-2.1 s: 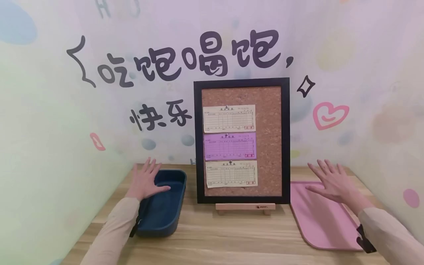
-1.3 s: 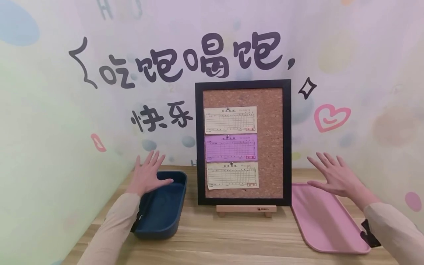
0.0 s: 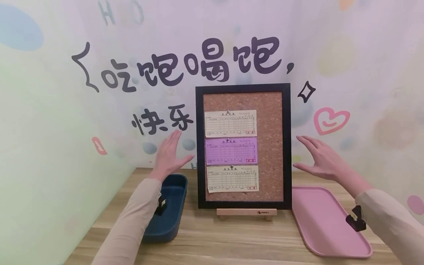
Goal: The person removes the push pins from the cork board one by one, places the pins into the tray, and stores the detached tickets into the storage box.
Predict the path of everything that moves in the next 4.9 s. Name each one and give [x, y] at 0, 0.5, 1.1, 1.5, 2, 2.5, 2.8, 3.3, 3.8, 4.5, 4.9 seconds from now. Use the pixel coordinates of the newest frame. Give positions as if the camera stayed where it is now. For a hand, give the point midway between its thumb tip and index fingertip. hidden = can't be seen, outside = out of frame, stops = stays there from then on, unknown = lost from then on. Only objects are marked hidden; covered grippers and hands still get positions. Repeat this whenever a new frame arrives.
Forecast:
left hand: [186, 143] [193, 133] [198, 127] [201, 126] stops
right hand: [295, 152] [284, 145] [273, 140] [264, 138] [250, 131] [243, 126] [240, 123] [237, 118] [233, 115] [229, 112] [228, 112]

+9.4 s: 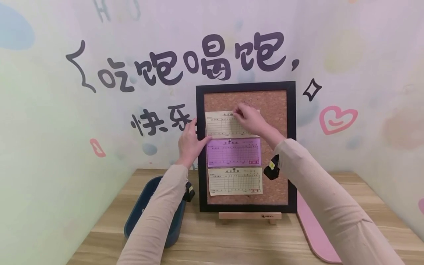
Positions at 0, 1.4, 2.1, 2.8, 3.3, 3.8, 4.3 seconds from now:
small dark push pin: [233, 114] [236, 122] [235, 123] [236, 124] [239, 126] [248, 130] [253, 134]
left hand: [203, 127] [211, 116] [211, 120] [208, 114] [207, 115] [206, 116] [206, 122]
right hand: [233, 115] [236, 123] [236, 124] [236, 124] [239, 128] [248, 132] [252, 135]

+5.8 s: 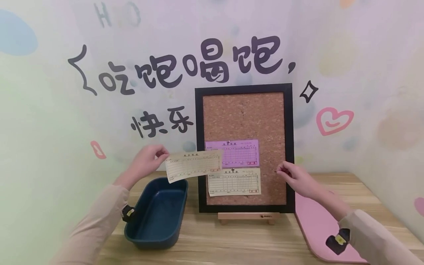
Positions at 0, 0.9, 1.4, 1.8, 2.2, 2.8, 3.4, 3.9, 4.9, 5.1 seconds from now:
cream paper ticket: [193, 166] [174, 181] [167, 188] [163, 191] [162, 196] [158, 199] [161, 210] [163, 214] stops
small dark push pin: [277, 172] [292, 198] [303, 204] [305, 208] [314, 208] [316, 217] [315, 222] stops
left hand: [168, 156] [147, 176] [140, 187] [136, 193] [136, 202] [135, 210] [142, 217] [144, 221] stops
right hand: [275, 174] [293, 199] [304, 206] [307, 209] [315, 209] [317, 217] [315, 224] stops

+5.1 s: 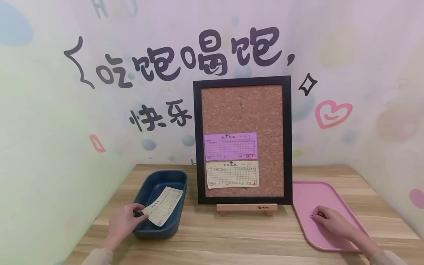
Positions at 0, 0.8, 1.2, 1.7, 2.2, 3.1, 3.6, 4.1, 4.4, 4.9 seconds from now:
left hand: [146, 212] [145, 212] [144, 212] [146, 209] [161, 192] [182, 157] [198, 152] [203, 150] stops
right hand: [311, 217] [311, 216] [312, 217] [312, 217] [312, 216] [297, 193] [275, 184] [254, 172] [247, 165] [241, 154]

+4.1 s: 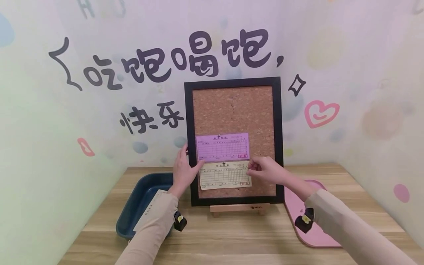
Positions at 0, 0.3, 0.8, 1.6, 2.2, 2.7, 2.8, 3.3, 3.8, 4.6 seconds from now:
right hand: [247, 172] [240, 165] [233, 155] [224, 138] [220, 136] stops

